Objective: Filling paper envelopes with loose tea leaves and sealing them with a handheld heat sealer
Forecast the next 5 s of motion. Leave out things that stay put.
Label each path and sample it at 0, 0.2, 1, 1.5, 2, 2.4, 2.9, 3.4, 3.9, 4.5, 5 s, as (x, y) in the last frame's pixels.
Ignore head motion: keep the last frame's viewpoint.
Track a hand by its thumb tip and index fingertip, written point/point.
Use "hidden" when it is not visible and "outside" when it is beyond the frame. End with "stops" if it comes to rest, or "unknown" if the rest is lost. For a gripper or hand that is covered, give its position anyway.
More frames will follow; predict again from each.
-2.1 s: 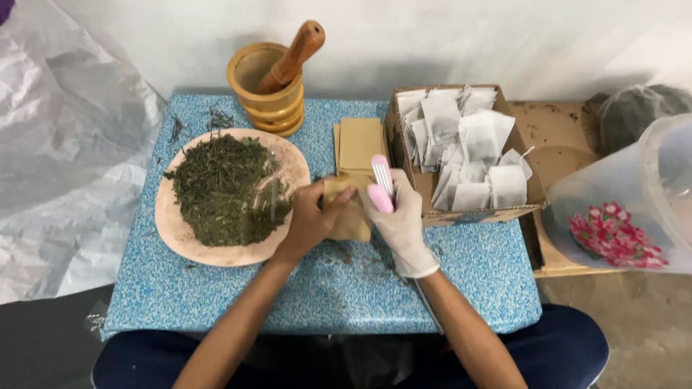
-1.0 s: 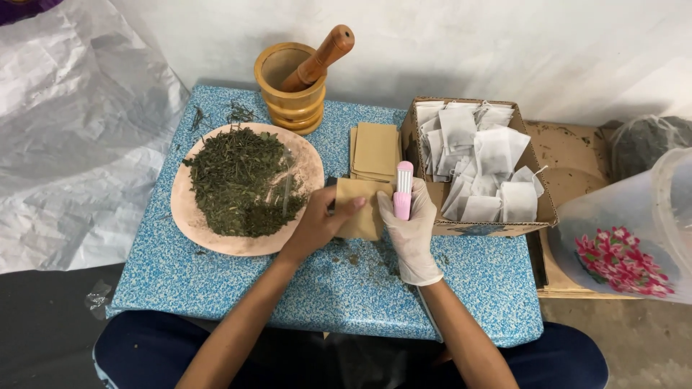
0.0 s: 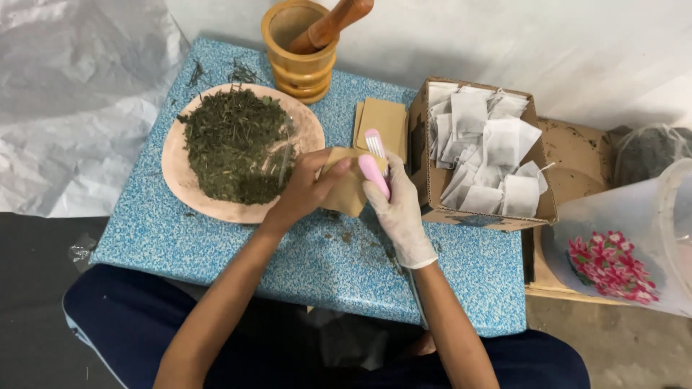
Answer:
pink handheld heat sealer: (374, 165) (370, 168) (366, 175) (366, 176) (366, 177) (364, 178) (367, 179) (367, 178) (368, 179) stops
left hand: (348, 155)/(343, 182) (357, 163)/(346, 186) (351, 167)/(350, 175) (343, 165)/(349, 168) (344, 163)/(348, 168) (348, 164)/(349, 170) (349, 166)/(348, 170) (349, 166)/(349, 173) (350, 165)/(345, 173) (353, 162)/(338, 171) (351, 159)/(336, 167)
right hand: (361, 183)/(375, 150) (358, 185)/(367, 156) (344, 192)/(357, 171) (351, 190)/(361, 175) (351, 188)/(359, 174) (341, 201)/(358, 167) (346, 187)/(358, 177) (345, 187)/(358, 178) (350, 182)/(362, 182) stops

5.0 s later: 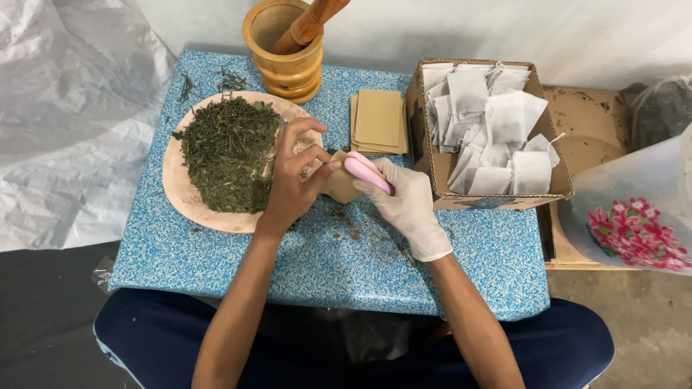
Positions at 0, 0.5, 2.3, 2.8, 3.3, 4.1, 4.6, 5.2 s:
brown paper envelope: (342, 182) (341, 180) (330, 173) (331, 171) (337, 169) (329, 171) (326, 168) (321, 165)
right hand: (348, 179)/(361, 180) (349, 179)/(362, 181) (347, 176)/(359, 173) (354, 184)/(364, 166) (350, 174)/(362, 169) (345, 179)/(361, 179) (345, 179)/(361, 180) (345, 180)/(367, 182)

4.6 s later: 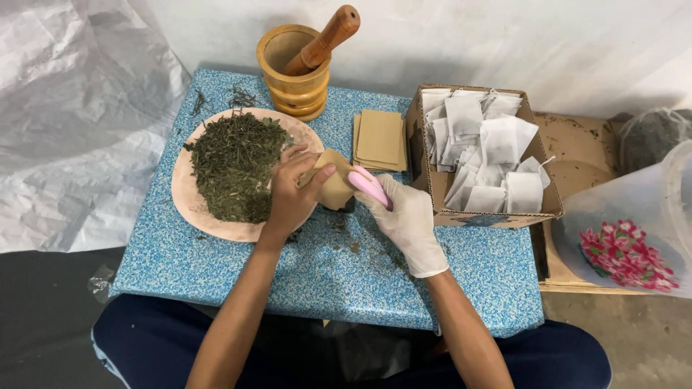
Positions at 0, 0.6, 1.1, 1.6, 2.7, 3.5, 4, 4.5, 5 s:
brown paper envelope: (333, 182) (328, 179) (328, 177) (326, 176) (340, 183) (348, 182) (347, 180) (351, 183) (350, 191)
pink handheld heat sealer: (369, 187) (370, 187) (371, 186) (371, 188) (382, 180) (365, 186) (368, 189) (376, 186) (369, 190)
left hand: (333, 164)/(328, 179) (330, 161)/(321, 176) (326, 158)/(318, 176) (324, 158)/(315, 178) (332, 169)/(331, 186) (340, 172)/(331, 193) (341, 170)/(332, 186) (338, 168)/(335, 189) (342, 178)/(344, 190)
right hand: (350, 193)/(366, 194) (351, 194)/(371, 196) (351, 195)/(370, 196) (352, 197)/(369, 196) (357, 195)/(382, 171) (341, 200)/(364, 173) (357, 208)/(370, 167) (353, 208)/(367, 175) (349, 206)/(369, 195)

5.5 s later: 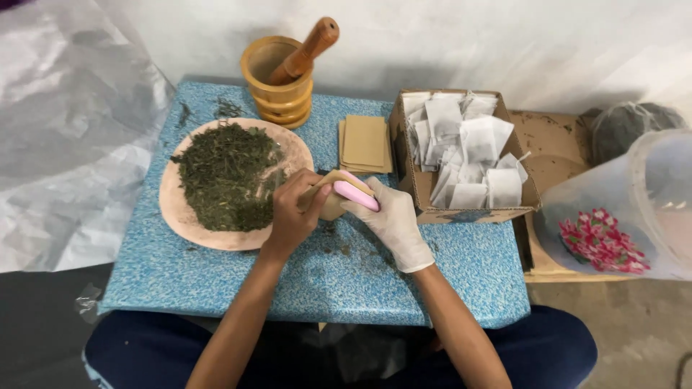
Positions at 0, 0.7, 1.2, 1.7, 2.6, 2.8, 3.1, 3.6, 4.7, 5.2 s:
brown paper envelope: (333, 194) (332, 201) (331, 201) (332, 199) (328, 194) (328, 193) (326, 193) (325, 189) (316, 185) (315, 184)
left hand: (327, 181)/(332, 187) (333, 180)/(336, 187) (332, 182)/(326, 192) (331, 177)/(322, 189) (327, 171)/(320, 183) (327, 172)/(319, 183) (324, 171)/(316, 183) (319, 168)/(311, 180) (309, 163)/(302, 178) (306, 161)/(300, 177)

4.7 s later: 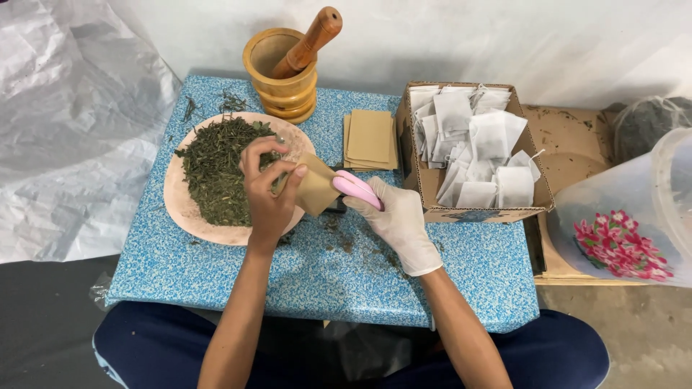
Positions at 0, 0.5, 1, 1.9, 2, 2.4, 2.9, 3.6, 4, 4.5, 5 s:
brown paper envelope: (315, 185) (314, 184) (311, 183) (288, 166) (301, 178) (335, 217) (340, 209) (337, 203) (340, 203) (343, 202) (339, 198)
pink handheld heat sealer: (357, 189) (359, 189) (360, 190) (373, 183) (380, 185) (381, 193) (387, 180) (378, 185) (387, 180) (391, 178) (357, 187)
left hand: (306, 163)/(301, 178) (304, 161)/(299, 176) (300, 160)/(297, 175) (264, 152)/(272, 161) (283, 157)/(291, 166) (349, 195)/(361, 200) (325, 183)/(351, 179) (339, 181)/(335, 186) (335, 179)/(331, 182) (346, 189)/(341, 197) (329, 182)/(332, 196)
right hand: (338, 202)/(365, 208) (339, 201)/(367, 208) (340, 200)/(368, 207) (352, 196)/(370, 188) (346, 210)/(373, 182) (347, 211)/(358, 175) (359, 196)/(372, 177) (352, 198)/(364, 178) (355, 196)/(368, 177) (360, 194)/(375, 172) (334, 213)/(354, 159)

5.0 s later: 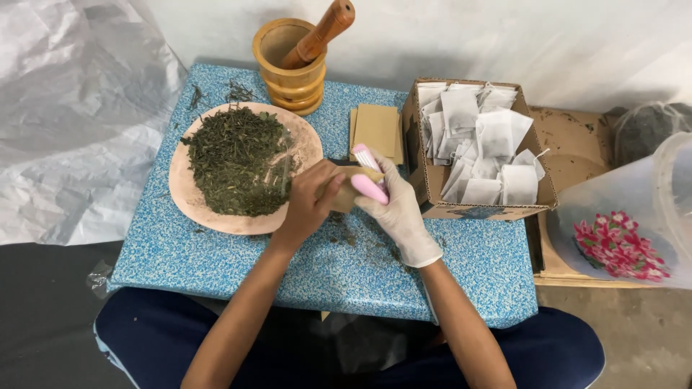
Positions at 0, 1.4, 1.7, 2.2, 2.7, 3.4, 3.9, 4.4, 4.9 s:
left hand: (342, 170)/(343, 185) (352, 173)/(342, 188) (353, 170)/(343, 186) (353, 174)/(338, 192) (349, 177)/(342, 186) (337, 170)/(334, 185) (340, 177)/(341, 188) (337, 180)/(348, 166) (335, 167)/(345, 176)
right hand: (346, 202)/(366, 150) (344, 207)/(371, 158) (346, 206)/(370, 159) (345, 211)/(368, 161) (341, 213)/(363, 163) (341, 206)/(366, 154) (338, 210)/(360, 157) (339, 202)/(357, 174) (347, 196)/(364, 185)

